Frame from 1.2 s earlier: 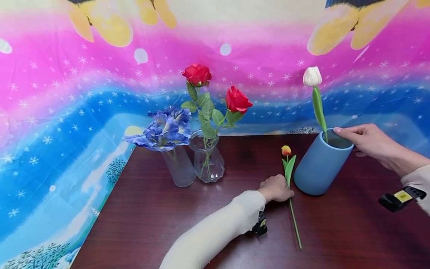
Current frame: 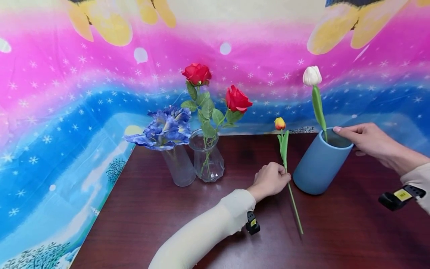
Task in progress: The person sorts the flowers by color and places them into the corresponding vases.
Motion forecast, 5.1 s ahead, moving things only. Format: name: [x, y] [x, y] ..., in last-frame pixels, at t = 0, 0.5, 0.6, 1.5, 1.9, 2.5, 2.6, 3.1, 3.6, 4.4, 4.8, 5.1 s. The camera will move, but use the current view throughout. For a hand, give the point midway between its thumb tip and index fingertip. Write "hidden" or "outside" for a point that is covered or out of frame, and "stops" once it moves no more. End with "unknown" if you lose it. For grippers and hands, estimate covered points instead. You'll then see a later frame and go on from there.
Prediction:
yellow-orange tulip: [286, 163] [281, 156] [281, 154] [282, 142] [279, 136] [274, 125] [274, 123] [270, 113] [269, 103] [276, 87] [283, 82] [293, 81]
left hand: [287, 179] [288, 174] [288, 171] [292, 161] [289, 154] [286, 141] [286, 139] [284, 131] [284, 121] [292, 106] [298, 100] [309, 98]

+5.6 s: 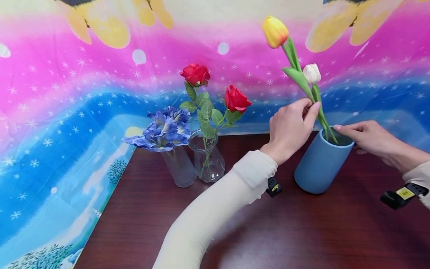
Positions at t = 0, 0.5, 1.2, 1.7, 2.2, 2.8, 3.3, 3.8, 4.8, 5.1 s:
yellow-orange tulip: [306, 88] [317, 96] [328, 102] [325, 107] [322, 113] [322, 118] [318, 119] [317, 122] stops
left hand: [322, 108] [330, 121] [332, 135] [333, 134] [332, 135] [334, 139] [333, 136] [330, 141] [318, 146] [311, 149]

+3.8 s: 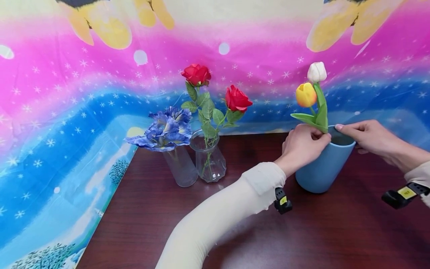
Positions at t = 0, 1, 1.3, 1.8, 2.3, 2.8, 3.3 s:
left hand: [331, 140] [320, 146] [312, 149] [306, 153] [298, 159] [284, 166] [269, 170]

